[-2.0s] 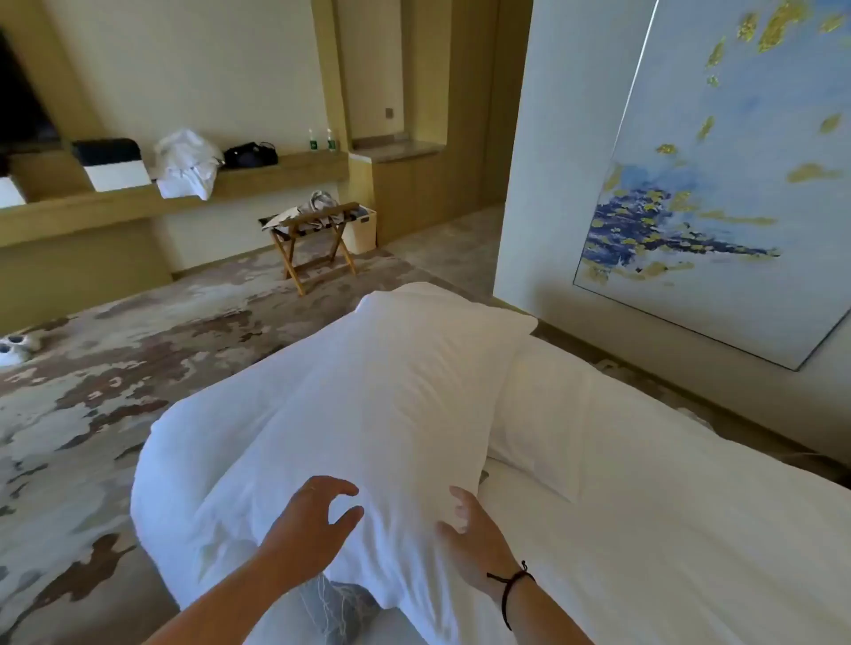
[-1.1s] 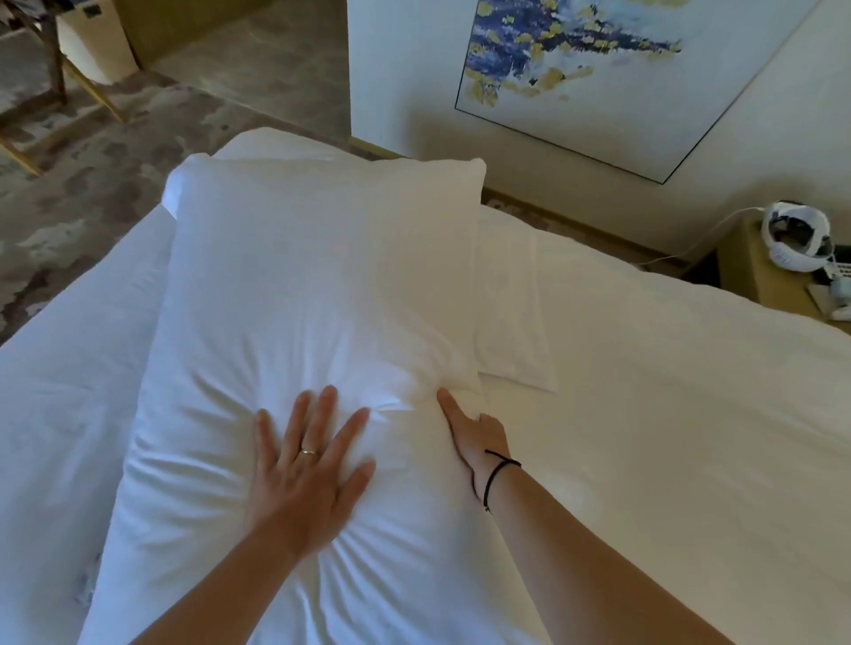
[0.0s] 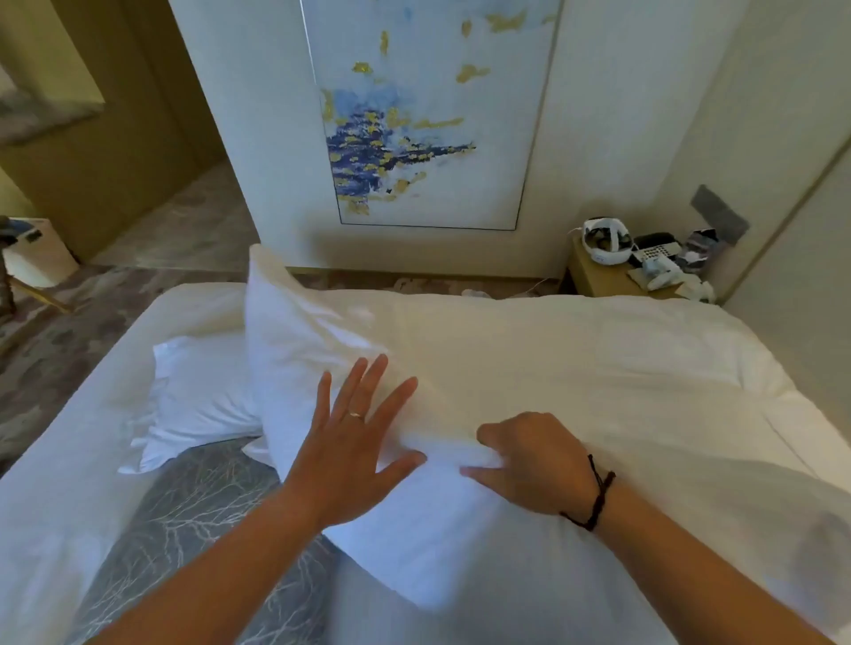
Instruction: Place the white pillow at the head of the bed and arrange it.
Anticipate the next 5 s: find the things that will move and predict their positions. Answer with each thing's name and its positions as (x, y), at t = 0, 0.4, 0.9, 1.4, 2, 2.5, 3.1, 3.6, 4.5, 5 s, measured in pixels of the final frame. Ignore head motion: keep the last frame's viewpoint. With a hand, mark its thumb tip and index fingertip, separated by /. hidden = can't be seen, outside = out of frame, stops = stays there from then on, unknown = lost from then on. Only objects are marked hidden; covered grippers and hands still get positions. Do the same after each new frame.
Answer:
large white pillow: (492, 492) (656, 578) (631, 543) (584, 551) (613, 547) outside outside outside outside outside
left hand: (422, 456)/(410, 378) (541, 557)/(547, 493) (518, 515)/(511, 481) (484, 526)/(488, 516) (511, 493)/(514, 490) (813, 311)/(807, 313) outside outside outside (268, 577)/(278, 575)
right hand: (463, 471)/(511, 456) (680, 623)/(714, 618) (657, 576)/(661, 539) (652, 583)/(656, 541) (700, 560)/(699, 561) outside outside outside (506, 615)/(487, 575) (443, 568)/(436, 525)

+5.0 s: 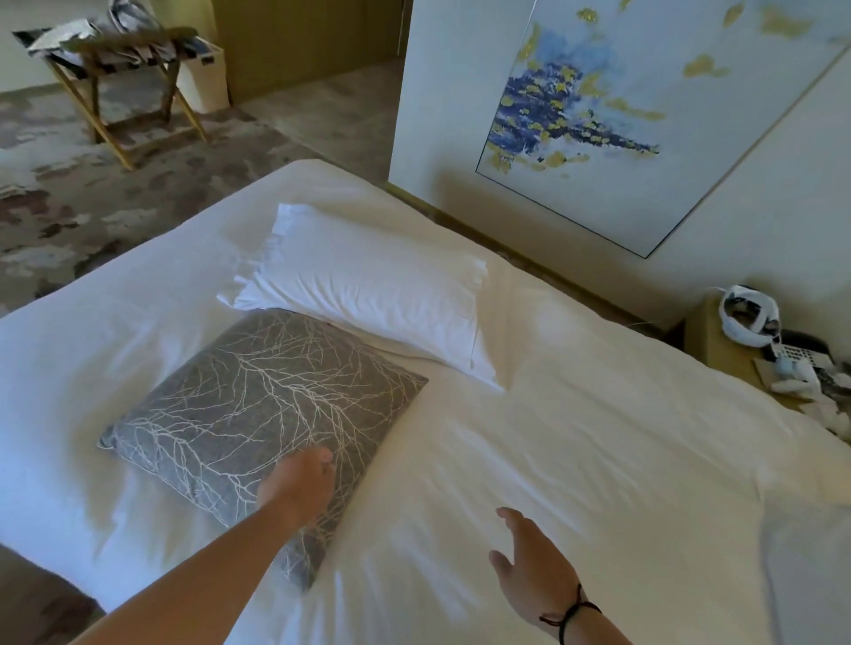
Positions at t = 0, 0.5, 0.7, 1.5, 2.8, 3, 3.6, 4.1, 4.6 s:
smaller white pillow: (372, 286) (372, 286) (372, 286) (355, 270) (521, 588) (520, 579) (505, 578) (503, 575) (517, 567)
left hand: (326, 458)/(331, 461) (378, 394)/(362, 366) (375, 400)/(361, 372) (370, 401)/(359, 371) outside/(683, 599) outside/(687, 610) (713, 642)/(681, 618) (680, 599)/(702, 592) (635, 577)/(668, 552)
right hand: (493, 545)/(498, 502) (460, 416)/(466, 378) (446, 375)/(452, 332) (462, 345)/(444, 335) outside outside outside outside outside

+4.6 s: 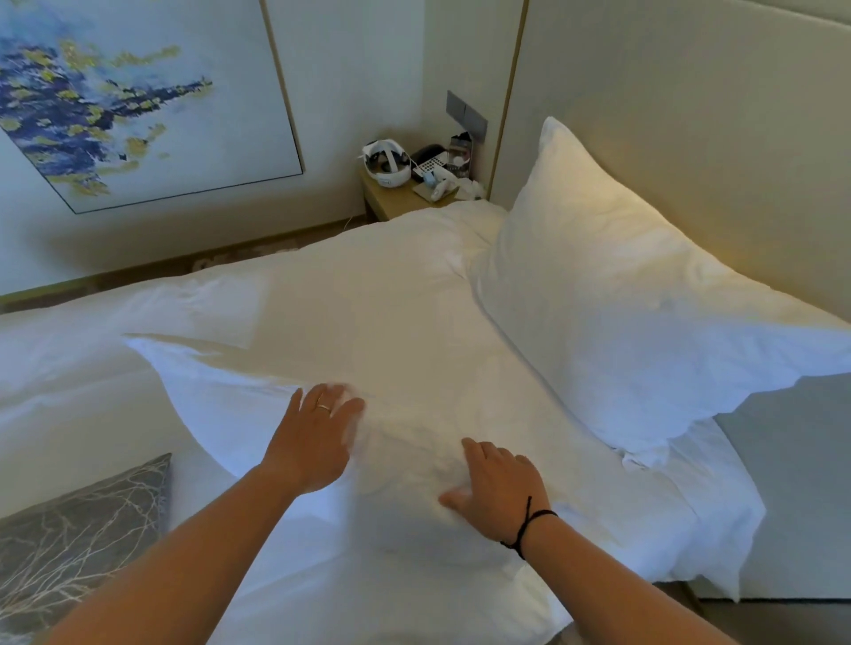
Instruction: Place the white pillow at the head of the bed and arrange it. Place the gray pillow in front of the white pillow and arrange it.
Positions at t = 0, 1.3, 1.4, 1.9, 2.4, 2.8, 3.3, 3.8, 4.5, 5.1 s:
smaller white pillow: (379, 479) (514, 365) (509, 363) (527, 358) stops
gray branch-patterned pillow: (73, 539) (73, 539) (73, 539) (73, 539) (73, 539) (73, 539) outside outside (277, 553) (479, 356)
left hand: (348, 439)/(359, 399) (545, 340)/(554, 314) (538, 375)/(548, 344) (434, 432)/(430, 430) outside outside outside (103, 644)/(93, 614) (329, 511)/(347, 455) (475, 279)/(483, 278)
right hand: (441, 491)/(464, 447) (627, 352)/(637, 374) (622, 354)/(633, 374) (493, 391)/(504, 359) (271, 567)/(285, 522) outside/(196, 639) outside (135, 583)/(143, 590) (399, 561)/(430, 520) (554, 320)/(582, 348)

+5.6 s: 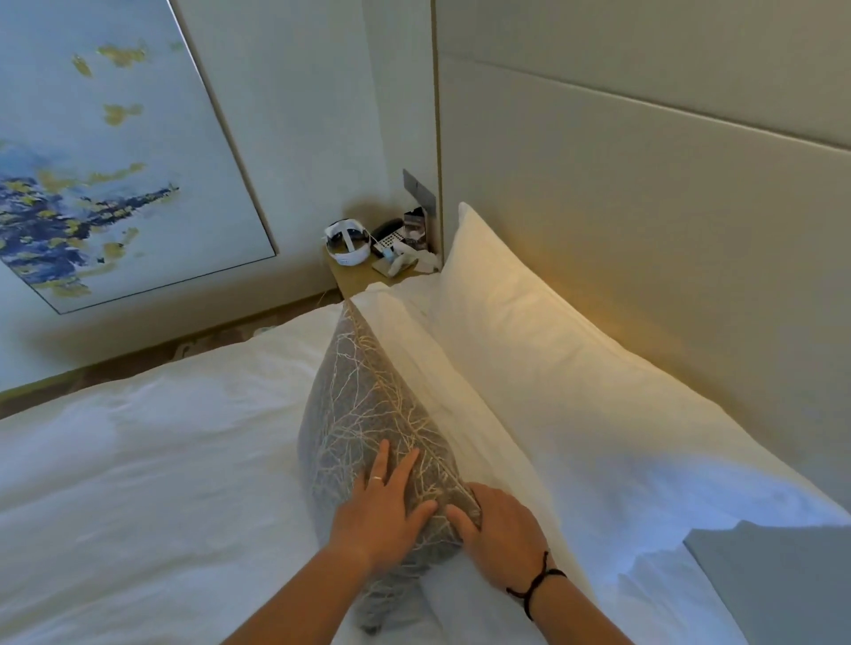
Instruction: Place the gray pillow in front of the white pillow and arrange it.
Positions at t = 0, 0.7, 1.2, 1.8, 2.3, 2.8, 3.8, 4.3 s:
large white pillow: (598, 412) (598, 412) (598, 412) (567, 368) (563, 361) (580, 365) (607, 383) (578, 381)
gray branch-patterned pillow: (372, 459) (354, 448) (379, 454) stops
left hand: (435, 499)/(416, 446) (501, 516)/(494, 500) (526, 401)/(528, 388) (568, 346)/(585, 317) (557, 333)/(550, 334) (565, 309)/(570, 305) (628, 317)/(619, 323) (600, 316)/(592, 315)
right hand: (444, 502)/(455, 495) (578, 615)/(582, 565) (624, 419)/(628, 389) (602, 374)/(624, 384) (602, 376)/(611, 384) (635, 357)/(654, 369) (844, 446)/outside (779, 444)/(771, 445)

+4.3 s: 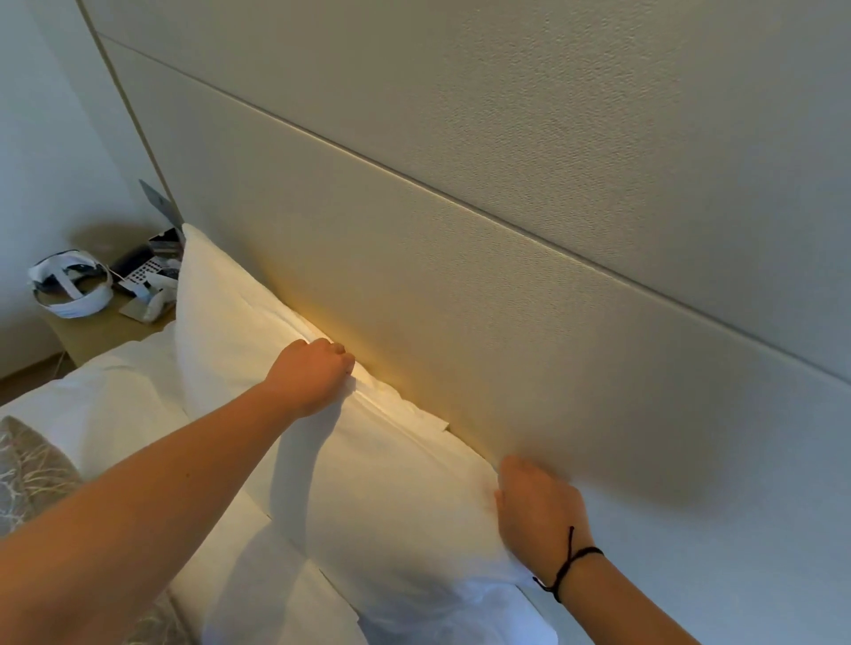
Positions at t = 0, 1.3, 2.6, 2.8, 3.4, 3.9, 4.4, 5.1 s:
large white pillow: (339, 452) (288, 385) (310, 411) stops
smaller white pillow: (213, 552) (213, 552) (166, 539) (145, 547) (158, 612) (196, 639) (192, 616) (171, 542)
left hand: (348, 372)/(342, 371) (279, 269)/(277, 274) (163, 481)/(164, 486) (139, 478)/(147, 482) (181, 538)/(190, 531) (225, 508)/(221, 514) (198, 503)/(205, 500) (144, 461)/(168, 447)
right hand: (509, 483)/(504, 485) (352, 338)/(333, 343) (222, 572)/(245, 562) (214, 573)/(225, 579) (237, 630)/(259, 598) (324, 613)/(343, 626) (311, 610)/(296, 607) (190, 489)/(178, 489)

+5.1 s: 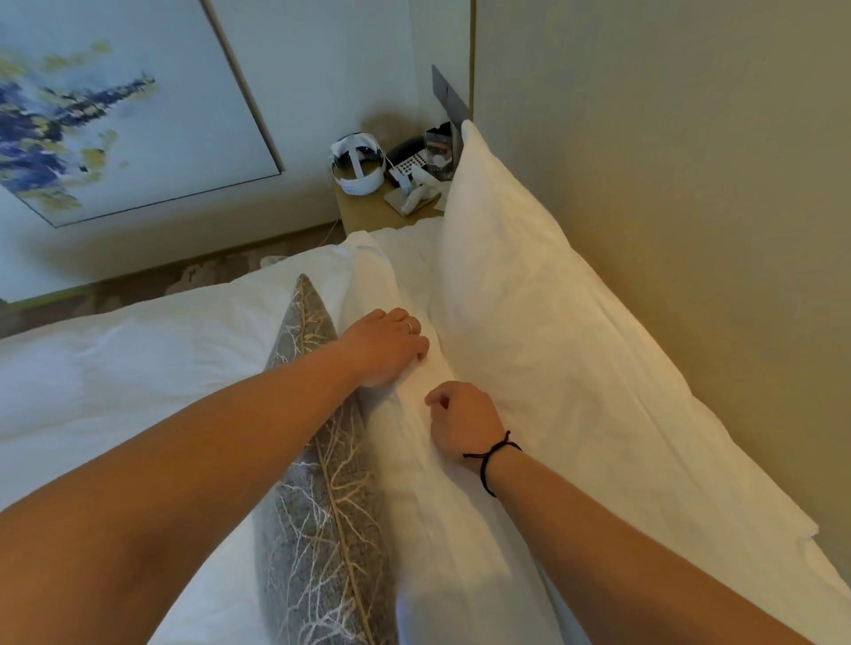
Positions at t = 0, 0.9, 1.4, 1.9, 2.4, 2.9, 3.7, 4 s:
smaller white pillow: (425, 465) (414, 403) (407, 396) (412, 419) (424, 466) (432, 452) stops
gray branch-patterned pillow: (319, 505) (319, 505) (319, 505) (319, 505) (319, 505) (330, 485) (360, 477) (386, 460)
left hand: (404, 357)/(425, 351) (366, 224)/(365, 230) (346, 216)/(347, 193) (404, 296)/(415, 276) (439, 348)/(437, 353) (303, 449)/(288, 406) (302, 468)/(305, 448) (344, 447)/(344, 432)
right hand: (440, 407)/(427, 400) (457, 377)/(438, 371) (460, 380)/(443, 374) (454, 414)/(442, 396) (491, 430)/(473, 422) (268, 562)/(285, 469) (354, 546)/(347, 482) (388, 527)/(387, 471)

